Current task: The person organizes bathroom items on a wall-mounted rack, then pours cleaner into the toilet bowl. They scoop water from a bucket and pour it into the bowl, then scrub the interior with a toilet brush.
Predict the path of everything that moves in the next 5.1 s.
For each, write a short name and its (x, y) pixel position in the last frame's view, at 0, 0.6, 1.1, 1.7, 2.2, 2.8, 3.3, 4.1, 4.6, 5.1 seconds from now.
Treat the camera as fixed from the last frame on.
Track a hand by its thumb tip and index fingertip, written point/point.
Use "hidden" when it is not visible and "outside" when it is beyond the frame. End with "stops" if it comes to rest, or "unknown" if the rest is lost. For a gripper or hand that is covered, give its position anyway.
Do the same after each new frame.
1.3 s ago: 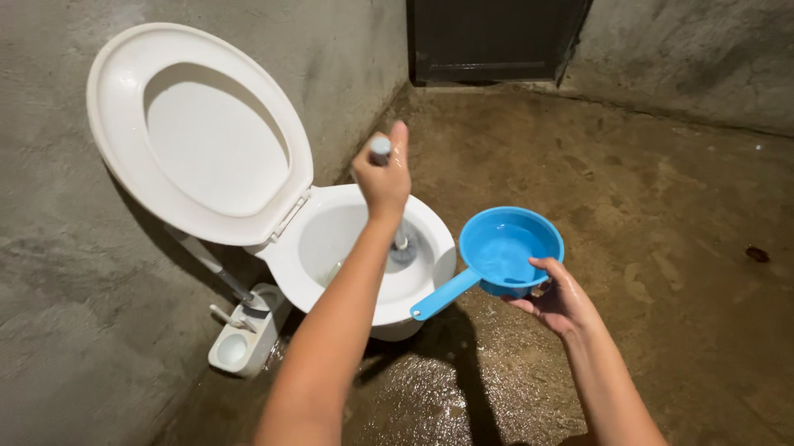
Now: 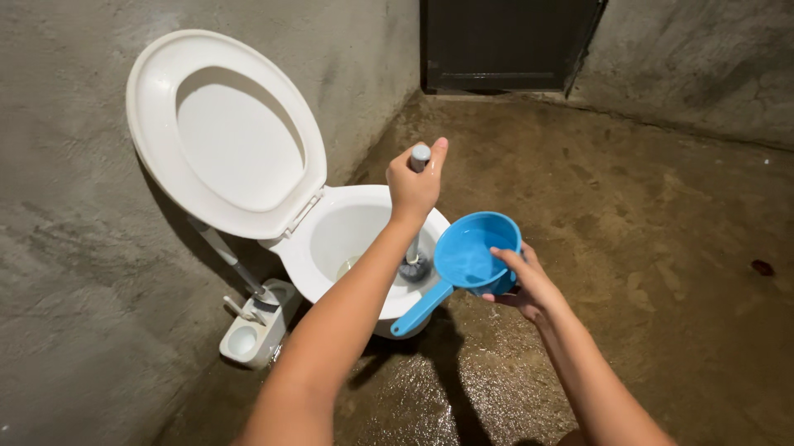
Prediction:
blue plastic water dipper: (471, 256) (468, 239) (455, 243) (411, 293) (277, 359) outside outside outside outside hidden
toilet brush with grey and white handle: (414, 233) (406, 237) (401, 213) (377, 237) (351, 220) (335, 231) (381, 186) (329, 226) (316, 227) (410, 187)
left hand: (443, 141)/(428, 173) (437, 148)/(422, 177) (426, 175)/(412, 196) (409, 161)/(400, 188) (376, 182)/(358, 189) (330, 212)/(336, 207) (368, 163)/(374, 165) (320, 200)/(326, 196) (299, 166)/(283, 167) (420, 135)/(414, 162)
right hand: (496, 250)/(510, 239) (496, 222)/(510, 216) (491, 227)/(500, 221) (460, 278)/(458, 263) (344, 314)/(338, 306) (135, 413)/(137, 397) (137, 393)/(136, 371) (174, 344)/(174, 332) (334, 229)/(337, 185) (386, 194)/(385, 187)

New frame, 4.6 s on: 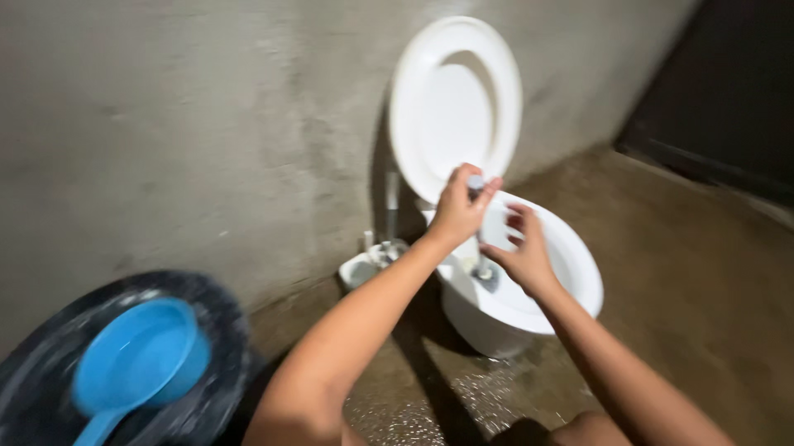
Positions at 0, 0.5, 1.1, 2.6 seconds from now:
toilet brush with grey and white handle: (480, 238) (571, 250) (690, 239) (663, 268)
left hand: (501, 181)/(483, 175) (623, 212)/(597, 232) (777, 201)/(739, 212) outside/(775, 218)
right hand: (483, 247)/(506, 212) (538, 242)/(538, 235) (632, 225)/(641, 218) (656, 231)/(664, 222)

